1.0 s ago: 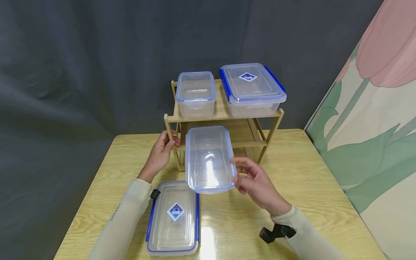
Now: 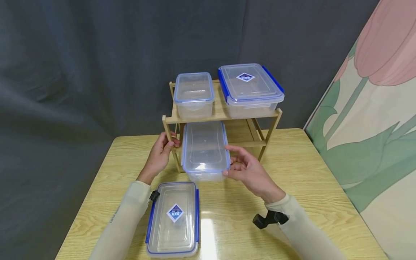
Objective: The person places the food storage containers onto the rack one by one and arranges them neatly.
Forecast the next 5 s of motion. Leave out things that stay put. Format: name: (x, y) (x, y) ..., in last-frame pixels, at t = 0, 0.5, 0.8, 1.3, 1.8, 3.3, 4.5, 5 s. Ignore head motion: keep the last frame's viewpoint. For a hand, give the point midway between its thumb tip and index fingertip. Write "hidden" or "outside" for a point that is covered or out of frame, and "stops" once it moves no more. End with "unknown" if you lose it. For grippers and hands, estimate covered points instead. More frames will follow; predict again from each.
clear container with light blue rim: (205, 149) (204, 144) (204, 142) (203, 139) (202, 138) stops
right hand: (229, 160) (228, 151) (227, 148) (225, 145) (222, 144) (223, 151) (210, 192) (205, 205)

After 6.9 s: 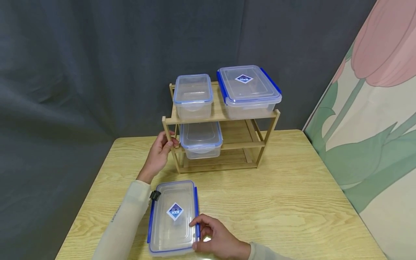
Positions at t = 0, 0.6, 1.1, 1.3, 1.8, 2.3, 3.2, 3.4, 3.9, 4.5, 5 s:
large clear container with dark blue clips and diamond label: (174, 217) (178, 214) (183, 214) (186, 214) (194, 212) (203, 206) (226, 198) (234, 193) (250, 180) (259, 164) (253, 156)
right hand: (196, 236) (198, 229) (205, 226) (210, 225) (221, 224) (231, 220) (257, 214) (266, 209) (283, 199) (290, 182) (283, 169)

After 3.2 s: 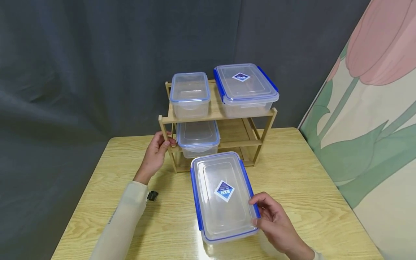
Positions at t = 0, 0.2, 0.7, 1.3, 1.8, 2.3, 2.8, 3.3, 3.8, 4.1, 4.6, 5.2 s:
large clear container with dark blue clips and diamond label: (224, 196) (232, 191) (248, 178) (257, 162) (250, 155) (248, 150) (248, 146) (246, 140) (245, 137) (245, 135) (244, 133) (242, 132)
right hand: (255, 212) (264, 207) (280, 197) (288, 180) (280, 168) (278, 161) (278, 156) (273, 152) (270, 147) (270, 145) (267, 141) (266, 137)

